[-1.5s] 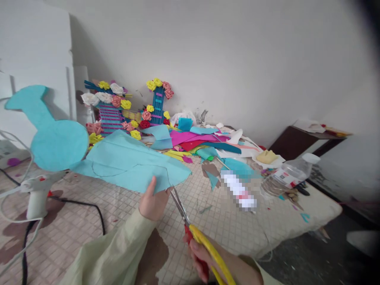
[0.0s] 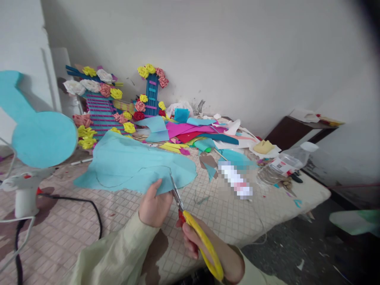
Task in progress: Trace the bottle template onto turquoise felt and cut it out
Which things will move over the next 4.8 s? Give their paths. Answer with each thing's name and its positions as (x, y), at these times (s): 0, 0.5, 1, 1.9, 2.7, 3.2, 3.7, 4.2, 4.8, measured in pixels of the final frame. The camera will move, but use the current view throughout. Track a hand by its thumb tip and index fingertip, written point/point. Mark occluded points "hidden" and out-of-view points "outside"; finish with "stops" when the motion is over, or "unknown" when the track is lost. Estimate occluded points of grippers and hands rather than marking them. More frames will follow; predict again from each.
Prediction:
left hand: (163, 177)/(166, 168) (162, 178)/(165, 167) (161, 177)/(166, 166) (157, 177)/(166, 169) (155, 178)/(165, 169) (157, 181)/(166, 167) stops
right hand: (183, 225)/(181, 232) (186, 225)/(182, 232) (184, 223)/(182, 233) (185, 222)/(179, 235) (185, 224)/(176, 237) (182, 225)/(172, 239) stops

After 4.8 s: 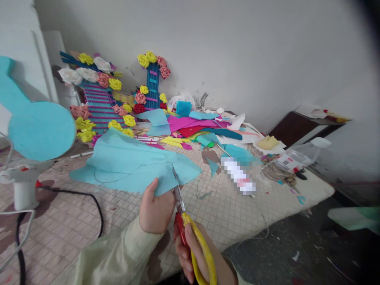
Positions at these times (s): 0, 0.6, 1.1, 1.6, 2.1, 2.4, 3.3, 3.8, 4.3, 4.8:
turquoise sheet with traced outline: (135, 162) (136, 164) (137, 166) (137, 165) (137, 166) (138, 166) (138, 167) (138, 168) (138, 181) (138, 196)
scissors with yellow and red handles: (182, 212) (185, 210) (185, 209) (184, 210) (183, 210) (184, 211) (186, 214) (187, 214) (196, 237) (197, 245)
left hand: (157, 177)/(168, 163) (162, 180)/(178, 169) (164, 181)/(180, 170) (159, 180)/(173, 166) (158, 181)/(174, 167) (156, 183)/(169, 170) (161, 184)/(170, 170) (160, 184)/(170, 172) unknown
right hand: (186, 222)/(174, 234) (189, 220)/(179, 232) (186, 221)/(178, 234) (185, 221)/(179, 235) (183, 222)/(177, 235) (185, 222)/(178, 236) (190, 226)/(179, 238) (194, 224)/(180, 237) (203, 244)/(192, 264) (206, 247)/(194, 279)

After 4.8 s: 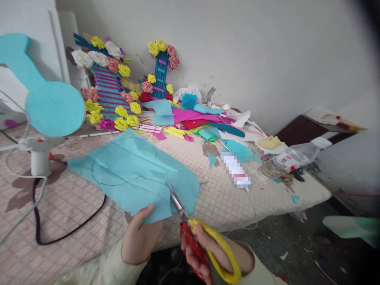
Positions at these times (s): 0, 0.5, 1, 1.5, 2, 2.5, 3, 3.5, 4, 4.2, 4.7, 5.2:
turquoise sheet with traced outline: (138, 173) (140, 175) (140, 178) (139, 179) (140, 181) (141, 180) (150, 180) stops
scissors with yellow and red handles: (188, 221) (187, 222) (184, 223) (180, 228) (179, 229) (180, 227) (189, 227) stops
left hand: (153, 201)/(158, 182) (152, 205)/(153, 185) (152, 208)/(159, 191) (148, 206)/(156, 194) (152, 208)/(164, 197) (157, 208)/(170, 202) (167, 208)/(185, 207) (166, 208)/(178, 209) (164, 208)/(175, 206) (163, 209)/(174, 205) (159, 210)/(168, 200) (158, 208)/(166, 196)
right hand: (196, 222)/(182, 248) (200, 216)/(182, 255) (193, 218)/(175, 255) (189, 228)/(168, 258) (186, 233)/(167, 256) (185, 239)/(167, 262) (195, 236)/(175, 257) (195, 237)/(175, 249) (194, 238)/(179, 266) (194, 238)/(176, 251) (192, 238)/(175, 252) (195, 240)/(176, 251)

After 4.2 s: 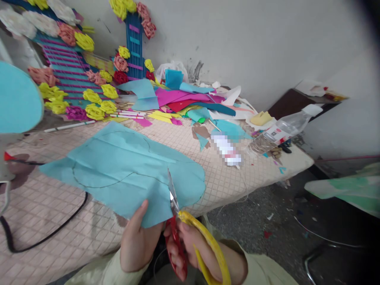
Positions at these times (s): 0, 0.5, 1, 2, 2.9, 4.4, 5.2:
left hand: (149, 198)/(161, 193) (145, 199)/(155, 188) (143, 198)/(153, 185) (142, 201)/(149, 184) (130, 200)/(134, 180) (130, 205)/(130, 186) (131, 208)/(126, 192)
right hand: (183, 222)/(167, 236) (182, 221)/(166, 236) (184, 223)/(168, 235) (183, 222)/(177, 234) (184, 219)/(183, 234) (189, 222)/(190, 238) (190, 222)/(191, 238)

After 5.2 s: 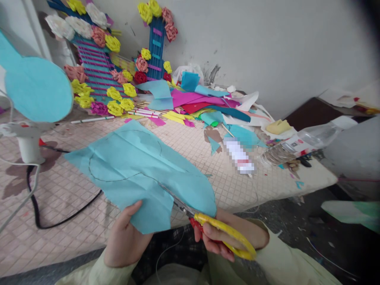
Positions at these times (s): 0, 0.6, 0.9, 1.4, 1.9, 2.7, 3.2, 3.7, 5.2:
turquoise sheet with traced outline: (143, 173) (143, 174) (143, 175) (142, 177) (141, 177) (143, 180) (145, 181) (147, 182) (149, 183)
scissors with yellow and red handles: (193, 216) (193, 218) (194, 220) (191, 221) (204, 244) (218, 229) (202, 229) (188, 225) (183, 220)
left hand: (143, 202)/(141, 187) (143, 203)/(141, 188) (139, 201)/(140, 183) (140, 203)/(142, 189) (141, 202)/(143, 189) (142, 205)/(146, 189) (143, 204)/(145, 190) (149, 208)/(150, 195) (149, 204)/(155, 190)
right hand: (201, 225)/(199, 242) (200, 225)/(199, 244) (202, 228)/(198, 245) (201, 227)/(187, 247) (222, 256)/(198, 279) (243, 242)/(219, 264) (219, 236)/(206, 259) (201, 233)/(187, 251) (190, 224)/(182, 246)

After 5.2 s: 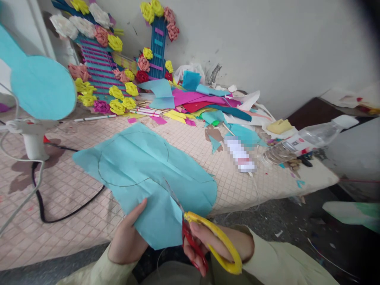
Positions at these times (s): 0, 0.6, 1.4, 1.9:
left hand: (150, 201)/(156, 187) (148, 200)/(154, 188) (140, 199)/(146, 189) (139, 202)/(145, 188)

